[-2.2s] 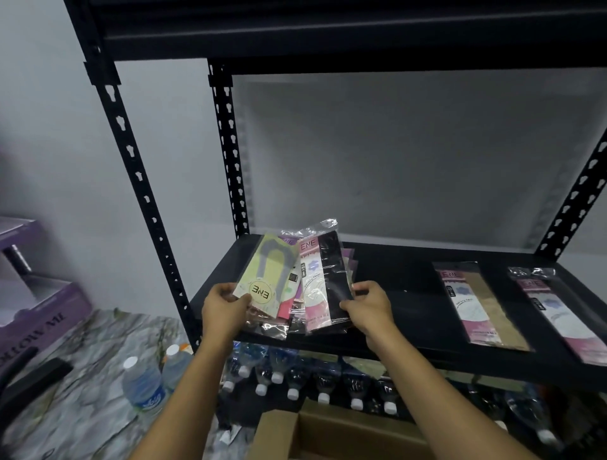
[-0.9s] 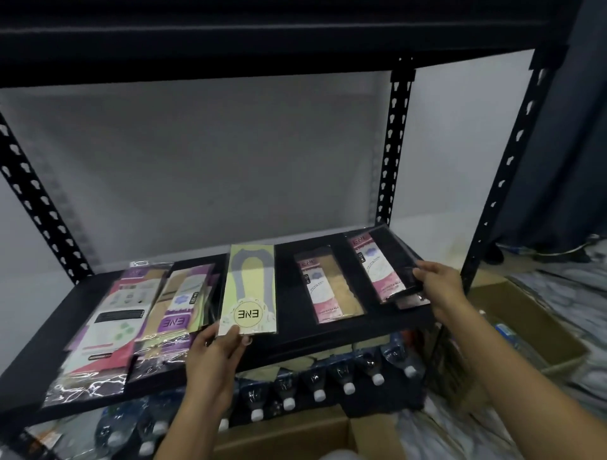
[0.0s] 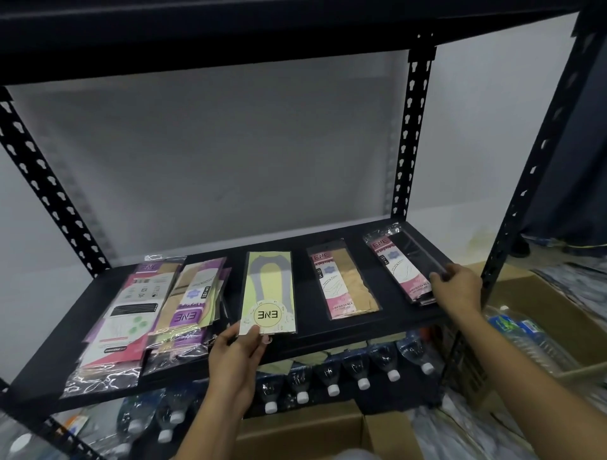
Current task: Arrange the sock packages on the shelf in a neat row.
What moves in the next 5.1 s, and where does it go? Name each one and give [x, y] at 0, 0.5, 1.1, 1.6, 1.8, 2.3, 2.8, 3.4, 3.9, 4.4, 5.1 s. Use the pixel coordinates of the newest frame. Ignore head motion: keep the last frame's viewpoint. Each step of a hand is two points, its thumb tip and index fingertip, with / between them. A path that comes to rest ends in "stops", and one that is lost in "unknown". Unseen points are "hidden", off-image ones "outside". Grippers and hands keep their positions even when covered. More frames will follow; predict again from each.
green package of grey liner socks: [268, 292] [271, 293] [237, 353] [228, 315] [231, 314] [227, 308] [248, 283] [253, 294] [197, 311] stops
pink-label package of beige socks: [127, 321] [127, 321] [127, 321] [127, 321] [127, 321] [127, 321] [127, 321] [127, 321] [127, 321] [127, 321] [95, 330]
left hand: [257, 333]/[250, 324] [253, 326]/[246, 315] [213, 306]/[223, 298] [209, 319]/[207, 312] [258, 353]/[259, 347] [247, 345]/[248, 336] [255, 303]/[246, 303] [258, 308]/[248, 310] [192, 309]/[187, 302] [117, 344]/[106, 334] [104, 362]/[77, 367]
right hand: [431, 275]/[438, 274] [373, 268]/[374, 256] [271, 319]/[271, 302] [282, 284]/[283, 282] [280, 290]/[281, 293] [291, 334]/[290, 325] [296, 299]/[292, 297] [299, 306]/[298, 309] [252, 304]/[253, 307] [163, 310]/[194, 324] [195, 313]/[211, 293]

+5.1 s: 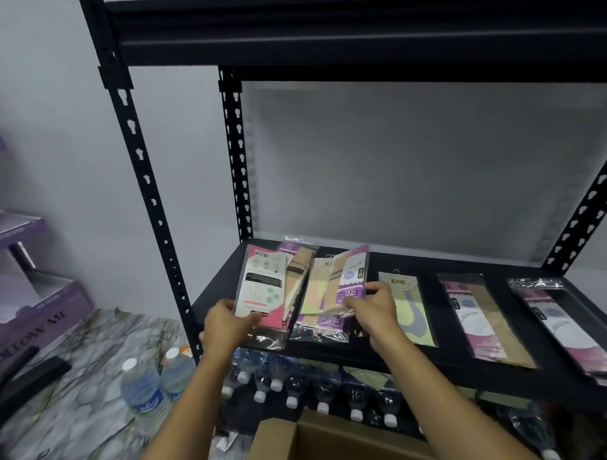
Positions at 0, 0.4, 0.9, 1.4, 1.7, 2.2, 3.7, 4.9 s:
pink-label package of beige socks: [263, 287] [266, 285] [279, 277] [305, 284] [315, 287] [322, 275] [394, 303] [286, 319]
purple-label package of beige socks: [345, 279] [342, 279] [380, 285] [417, 300] [428, 299] [419, 334] [351, 327] [421, 332]
left hand: [264, 316]/[241, 313] [259, 305]/[243, 288] [264, 294]/[255, 289] [286, 307]/[274, 313] [296, 312]/[280, 317] [298, 293]/[285, 295] [317, 358]/[306, 349] [263, 347]/[244, 357]
right hand: [344, 302]/[361, 288] [375, 294]/[381, 284] [411, 303]/[415, 297] [455, 325]/[457, 317] [473, 333]/[475, 324] [493, 336]/[488, 320] [395, 395]/[400, 393] [438, 378]/[437, 372]

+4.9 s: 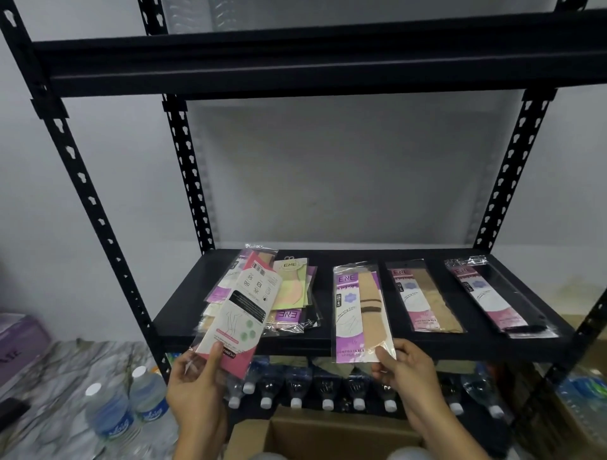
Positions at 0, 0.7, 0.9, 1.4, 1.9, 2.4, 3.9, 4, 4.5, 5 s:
pink-label package of beige socks: [241, 318] [238, 324] [236, 325] [236, 325] [233, 328] [218, 330] [215, 327] [211, 327] [199, 316] [214, 316]
purple-label package of beige socks: [361, 313] [340, 302] [335, 299] [328, 293] [321, 292] [304, 292] [302, 291] [296, 288] [280, 287] [309, 292]
left hand: [220, 346]/[202, 358] [217, 352]/[201, 352] [215, 352]/[199, 352] [217, 352]/[199, 354] [213, 353]/[200, 357] [197, 359]/[186, 355] [192, 357]/[181, 356] [189, 359]/[179, 358] [179, 343]/[164, 351] [194, 344]/[179, 349]
right hand: [377, 351]/[377, 346] [357, 327]/[359, 315] [352, 323]/[355, 310] [341, 319]/[348, 309] [327, 318]/[332, 314] [300, 320]/[305, 312] [312, 318]/[314, 306] [300, 316]/[303, 303] [287, 307]/[281, 303] [325, 316]/[324, 314]

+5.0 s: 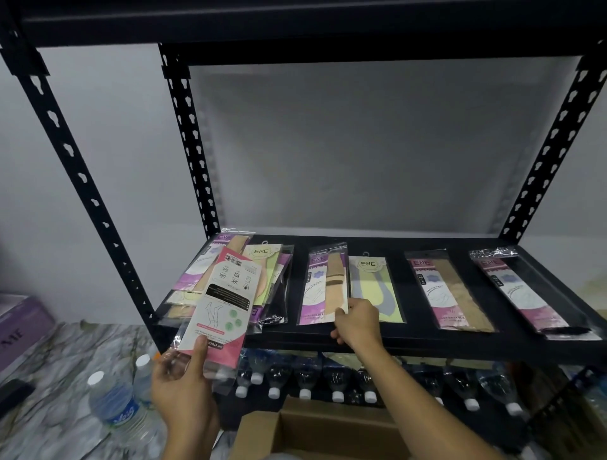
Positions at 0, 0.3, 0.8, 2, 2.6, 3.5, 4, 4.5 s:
pink-label package of beige socks: [222, 309] [226, 305] [256, 289] [369, 309] [442, 289] [447, 290] stops
left hand: [200, 340]/[184, 345] [205, 334]/[189, 341] [235, 321]/[222, 329] [365, 353]/[357, 340] [361, 354]/[353, 338] [294, 346]/[292, 337] [264, 300]/[260, 288] [207, 291]/[200, 280]
right hand: [342, 309]/[340, 308] [331, 312]/[336, 319] [339, 293]/[335, 299] [401, 333]/[403, 323] [473, 311]/[476, 305] [484, 312]/[482, 310] [469, 296]/[471, 290] [305, 280]/[305, 283]

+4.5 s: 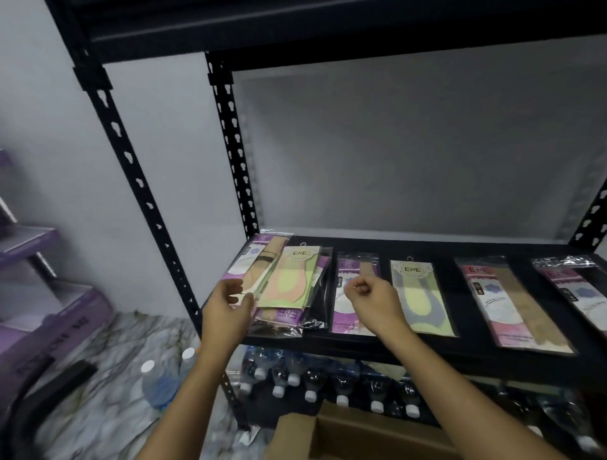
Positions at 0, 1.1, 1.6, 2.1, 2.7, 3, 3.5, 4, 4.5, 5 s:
purple-label package of beige socks: [254, 266] [248, 261] [255, 257] [323, 277] [319, 282] [306, 286] [314, 295] [337, 293] [371, 301] [383, 298]
green package of pink liner socks: [290, 277] [296, 278] [339, 264] [405, 283] [428, 283] [427, 291] stops
left hand: [249, 292]/[242, 281] [246, 281]/[223, 269] [254, 298]/[237, 284] [313, 328]/[293, 308] [310, 334]/[292, 312] [298, 336]/[280, 314] [302, 341]/[284, 322] [322, 342]/[298, 320] [347, 349]/[330, 330] [337, 345]/[334, 335]
right hand: [347, 285]/[346, 288] [306, 294]/[318, 282] [356, 297]/[367, 278] [425, 323]/[436, 302] [447, 314]/[455, 303] [446, 309]/[450, 301] [442, 312]/[446, 318] [380, 317]/[378, 317] [376, 326]/[383, 317] [388, 327]/[394, 317]

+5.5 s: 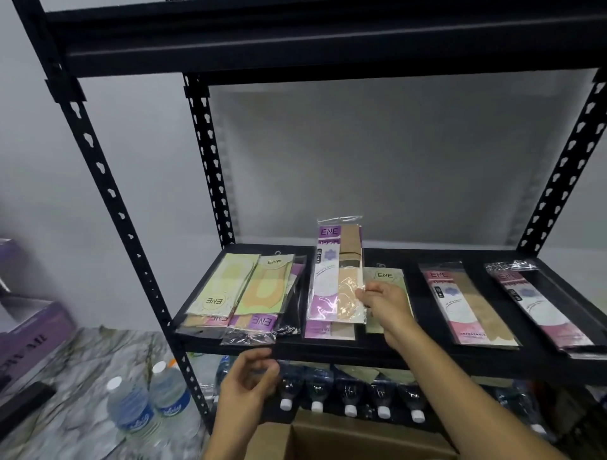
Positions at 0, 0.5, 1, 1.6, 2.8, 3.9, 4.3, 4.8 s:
purple-label package of beige socks: [337, 272] [331, 292] [332, 308] stops
green package of tan liner socks: [266, 284] [266, 284] [266, 284] [266, 284] [310, 265] [393, 280] [405, 291] [395, 300]
green package of white liner socks: [225, 285] [225, 285] [225, 285] [225, 285] [241, 284] [296, 293] [290, 304] [290, 310]
left hand: [275, 368]/[271, 357] [249, 380]/[245, 370] [243, 335]/[240, 327] [215, 308]/[189, 297] [214, 304]/[209, 297] [268, 317]/[258, 308] [264, 332]/[259, 328] [264, 330]/[258, 337]
right hand: [357, 293]/[357, 289] [351, 304]/[354, 307] [331, 298]/[333, 296] [270, 304]/[286, 307] [333, 308]/[338, 295] [411, 326]/[416, 312] [424, 320]/[424, 311] [418, 324]/[418, 323]

